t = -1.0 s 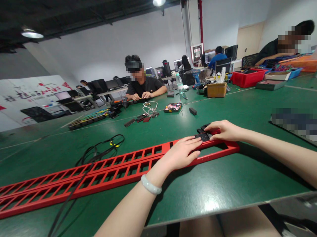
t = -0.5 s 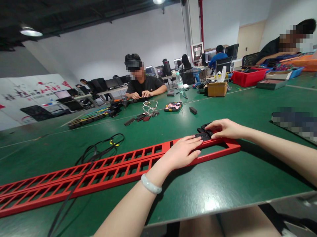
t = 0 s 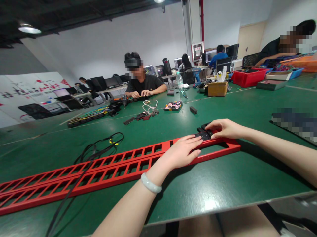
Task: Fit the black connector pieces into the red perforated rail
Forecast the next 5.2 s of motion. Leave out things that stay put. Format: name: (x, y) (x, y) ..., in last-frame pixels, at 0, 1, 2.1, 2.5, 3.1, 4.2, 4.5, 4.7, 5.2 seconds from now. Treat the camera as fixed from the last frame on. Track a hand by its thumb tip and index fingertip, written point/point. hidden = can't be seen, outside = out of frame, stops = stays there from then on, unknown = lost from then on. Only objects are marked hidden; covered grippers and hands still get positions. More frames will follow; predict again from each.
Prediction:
black connector piece: (200, 130) (200, 130) (200, 130) (200, 130) (199, 130) (198, 131) (199, 139) (199, 147) (199, 149)
left hand: (200, 152)/(206, 142) (200, 152)/(205, 142) (200, 153)/(206, 142) (200, 153)/(206, 143) (198, 148)/(199, 138) (193, 145)/(193, 138) (194, 147)/(194, 143) stops
right hand: (213, 138)/(206, 130) (213, 138)/(208, 134) (213, 138)/(208, 139) (213, 138)/(208, 139) (202, 132)/(195, 129) (198, 138)/(193, 125) (200, 149)/(194, 134) (201, 152)/(195, 139) (202, 158)/(195, 144)

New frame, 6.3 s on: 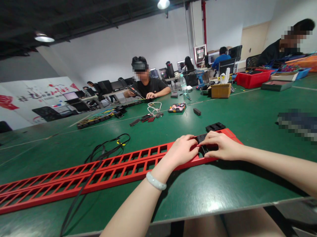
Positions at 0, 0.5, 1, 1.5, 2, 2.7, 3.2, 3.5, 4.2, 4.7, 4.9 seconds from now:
black connector piece: (209, 129) (209, 129) (209, 129) (209, 129) (209, 129) (209, 129) (209, 129) (209, 129) (205, 128) (206, 130) (208, 140)
right hand: (207, 158)/(200, 148) (206, 157)/(199, 148) (205, 158)/(199, 147) (206, 160)/(200, 150) (207, 165)/(200, 150) (209, 170)/(201, 151) (212, 140)/(203, 135) (213, 130)/(206, 126) (207, 131)/(201, 129) (208, 134)/(201, 132) (210, 143)/(205, 139)

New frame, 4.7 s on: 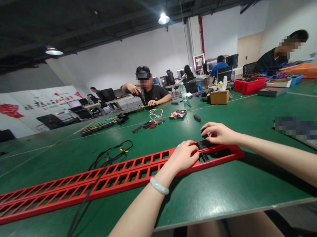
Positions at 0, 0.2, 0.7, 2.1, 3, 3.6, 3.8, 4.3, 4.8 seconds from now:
black connector piece: (206, 136) (209, 145) (210, 147) hidden (209, 155) stops
right hand: (209, 139)/(202, 137) (211, 148)/(206, 144) (212, 155)/(207, 142) unknown

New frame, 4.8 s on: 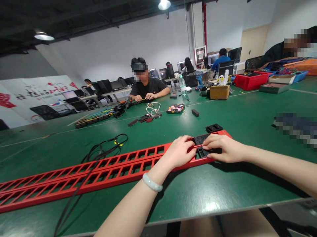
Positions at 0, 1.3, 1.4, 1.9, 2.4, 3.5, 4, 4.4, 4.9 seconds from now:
black connector piece: (210, 129) (210, 129) (210, 129) (210, 129) (210, 129) (208, 128) (212, 132) (211, 145) (211, 147)
left hand: (196, 150)/(196, 148) (196, 150)/(196, 148) (196, 150)/(196, 149) (196, 150)/(197, 147) (196, 149)/(196, 148) (195, 150)/(195, 149) (196, 150)/(196, 148) (200, 157)/(196, 147) (201, 159)/(197, 147)
right hand: (210, 158)/(203, 152) (211, 157)/(203, 152) (211, 157)/(203, 152) (212, 158)/(203, 153) (212, 131)/(209, 132) (207, 130)/(208, 129) (214, 138)/(208, 126) (214, 152)/(206, 140) (215, 153)/(208, 143)

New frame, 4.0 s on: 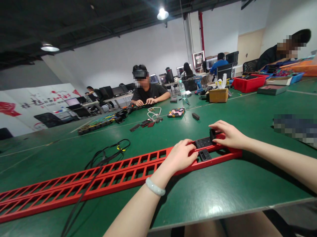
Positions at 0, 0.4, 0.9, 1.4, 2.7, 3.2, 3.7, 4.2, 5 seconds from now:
black connector piece: (212, 135) (212, 148) (212, 150) (212, 151) (211, 152) stops
left hand: (198, 153)/(198, 151) (202, 160)/(198, 151) (204, 162)/(199, 150) (205, 168)/(199, 149) stops
right hand: (215, 141)/(208, 129) (216, 154)/(208, 143) (217, 156)/(209, 146) (216, 159)/(208, 149) (215, 159)/(206, 149) (216, 160)/(206, 150) (215, 158)/(207, 150) (214, 158)/(210, 153) (216, 136)/(210, 133)

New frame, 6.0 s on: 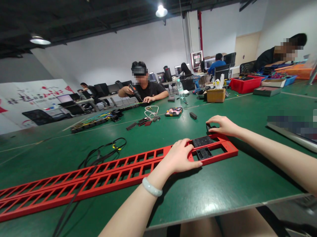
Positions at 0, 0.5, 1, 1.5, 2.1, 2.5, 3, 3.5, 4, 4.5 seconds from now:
black connector piece: (209, 128) (213, 147) (213, 150) stops
right hand: (211, 130)/(207, 125) (219, 152)/(211, 145) (219, 155)/(211, 147) (218, 155)/(209, 148) (217, 156)/(208, 149) (217, 156)/(208, 148) (217, 156)/(209, 149) (218, 156)/(208, 150) (217, 156)/(208, 150) (216, 131)/(210, 128)

